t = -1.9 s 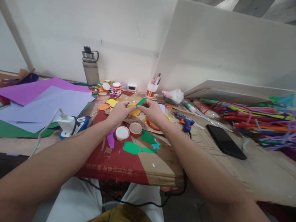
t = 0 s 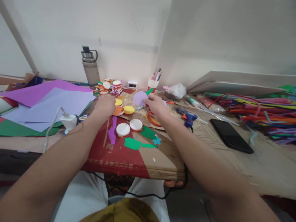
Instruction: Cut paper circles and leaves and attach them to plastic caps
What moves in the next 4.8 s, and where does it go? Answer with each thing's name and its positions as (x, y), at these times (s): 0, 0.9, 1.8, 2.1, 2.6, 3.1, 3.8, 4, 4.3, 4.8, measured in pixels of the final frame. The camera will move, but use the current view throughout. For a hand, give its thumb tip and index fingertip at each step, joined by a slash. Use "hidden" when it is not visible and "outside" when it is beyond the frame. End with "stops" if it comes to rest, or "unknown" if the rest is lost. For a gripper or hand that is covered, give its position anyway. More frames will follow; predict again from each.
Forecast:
purple paper circle with green stem: (140, 99) (138, 105) (136, 103) (136, 104) (135, 104) (136, 104) (136, 106) (136, 107) (134, 105) (131, 101)
cap with orange paper circle: (118, 111) (123, 105) (130, 103) (134, 104) (134, 105) (135, 105) (136, 106) (136, 106) (135, 104) (132, 103)
left hand: (113, 106)/(114, 104) (117, 103)/(117, 102) (127, 102)/(128, 103) (131, 102)/(131, 103) (133, 101)/(131, 102) (134, 104)/(132, 102) (136, 105)/(136, 105) (137, 105)/(137, 105) (137, 103)/(135, 104) (130, 100)/(129, 99)
right hand: (144, 100)/(144, 102) (143, 106)/(144, 108) (140, 102)/(142, 102) (141, 102)/(141, 103) (140, 102)/(141, 102) (139, 101)/(140, 102) (138, 102)/(140, 103) (138, 102)/(140, 103) (136, 101)/(137, 102) (140, 92)/(139, 99)

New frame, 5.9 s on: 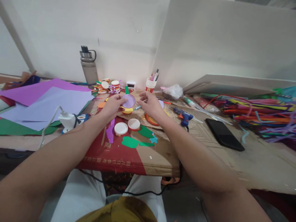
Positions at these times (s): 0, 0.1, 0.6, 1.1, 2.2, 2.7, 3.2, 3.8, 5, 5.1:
purple paper circle with green stem: (129, 101) (130, 103) (134, 105) (134, 104) (142, 115) (140, 113) stops
blue hot glue gun: (185, 117) (185, 117) (185, 117) (185, 117) (185, 117) (181, 113) (169, 105) (147, 92) (144, 98) (143, 99)
left hand: (129, 100)/(127, 99) (131, 101)/(130, 100) (133, 97)/(135, 100) (132, 96)/(133, 102) (126, 94)/(125, 98) (125, 96)/(125, 98) (125, 97)/(126, 98) (123, 96)/(126, 96) (126, 96)/(129, 99) (124, 96)/(127, 99)
right hand: (137, 101)/(138, 97) (137, 102)/(138, 97) (137, 103)/(138, 100) (138, 101)/(138, 97) (141, 109)/(142, 103) (178, 110)/(182, 112) unknown

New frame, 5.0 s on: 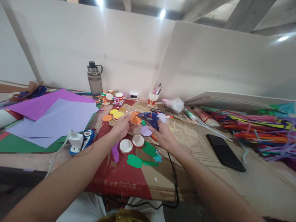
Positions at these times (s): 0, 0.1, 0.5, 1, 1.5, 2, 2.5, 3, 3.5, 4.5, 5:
cap with orange paper circle: (135, 118) (134, 116) (134, 116) (133, 116) (134, 116) (134, 117) (135, 117) (135, 117) (133, 116) stops
left hand: (132, 112)/(135, 115) (131, 112)/(134, 115) (130, 111)/(133, 114) (130, 111)/(132, 113) (130, 112)/(133, 114) (131, 112)/(134, 114) (130, 111)/(133, 114) (130, 112)/(132, 114) (130, 111)/(132, 114) (126, 108)/(127, 107) (128, 109)/(129, 111)

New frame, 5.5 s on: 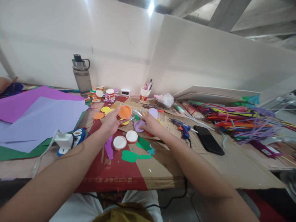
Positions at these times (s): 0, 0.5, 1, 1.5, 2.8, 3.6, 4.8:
purple paper circle with green stem: (139, 126) (137, 118) (136, 118) (136, 118) (136, 121) (135, 118) (130, 115)
cap with orange paper circle: (125, 112) (129, 114) (133, 118) (134, 118) (135, 120) (135, 118) (130, 115)
left hand: (122, 107)/(122, 109) (128, 109)/(128, 111) (131, 111)/(132, 113) (132, 112)/(135, 114) (139, 118)/(138, 117) (137, 120)/(136, 117) (132, 115)/(130, 111)
right hand: (141, 126)/(141, 123) (142, 115)/(143, 115) (139, 115)/(141, 116) (140, 116)/(141, 116) (138, 115)/(138, 115) (136, 121)/(137, 116) (147, 119)/(146, 120)

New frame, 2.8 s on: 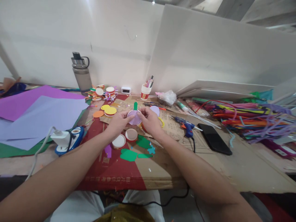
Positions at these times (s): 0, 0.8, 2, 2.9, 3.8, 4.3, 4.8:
purple paper circle with green stem: (134, 118) (134, 115) (128, 112) (129, 115) (126, 119) (125, 122) (125, 122)
cap with orange paper circle: (134, 117) (134, 116) (130, 113) (129, 117) (126, 122) stops
narrow green paper strip: (145, 156) (145, 156) (145, 156) (140, 155) (142, 122) (141, 119) (135, 116)
left hand: (138, 116)/(137, 115) (136, 117)/(136, 115) (131, 112)/(129, 109) (132, 116)/(127, 113) (127, 117)/(123, 114) (137, 114)/(135, 120) (138, 117)/(132, 119)
right hand: (137, 113)/(137, 112) (135, 119)/(136, 114) (146, 116)/(146, 117) (147, 158)/(142, 156) (142, 120)/(145, 124) (142, 117)/(142, 119) (150, 124)/(150, 120)

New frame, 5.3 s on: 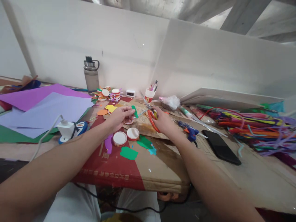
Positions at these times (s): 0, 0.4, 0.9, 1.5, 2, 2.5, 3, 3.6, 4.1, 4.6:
red and yellow scissors: (151, 115) (144, 118) (143, 119) (143, 120) (143, 120) (144, 118) (144, 116) (142, 121) stops
narrow green paper strip: (135, 112) (130, 103) (129, 103) (129, 103) (129, 103) (128, 107) (130, 102) stops
left hand: (137, 111)/(132, 113) (130, 103)/(127, 104) (129, 102)/(127, 104) (130, 102)/(126, 105) (129, 103)/(127, 105) (130, 105)/(125, 105) (132, 104)/(128, 103) (130, 103)/(128, 105) stops
right hand: (151, 119)/(150, 109) (141, 121)/(139, 115) (136, 122)/(142, 124) (136, 122)/(143, 125) (135, 122)/(142, 126) (137, 118)/(142, 122) (138, 119)/(139, 118) (134, 122)/(141, 125) stops

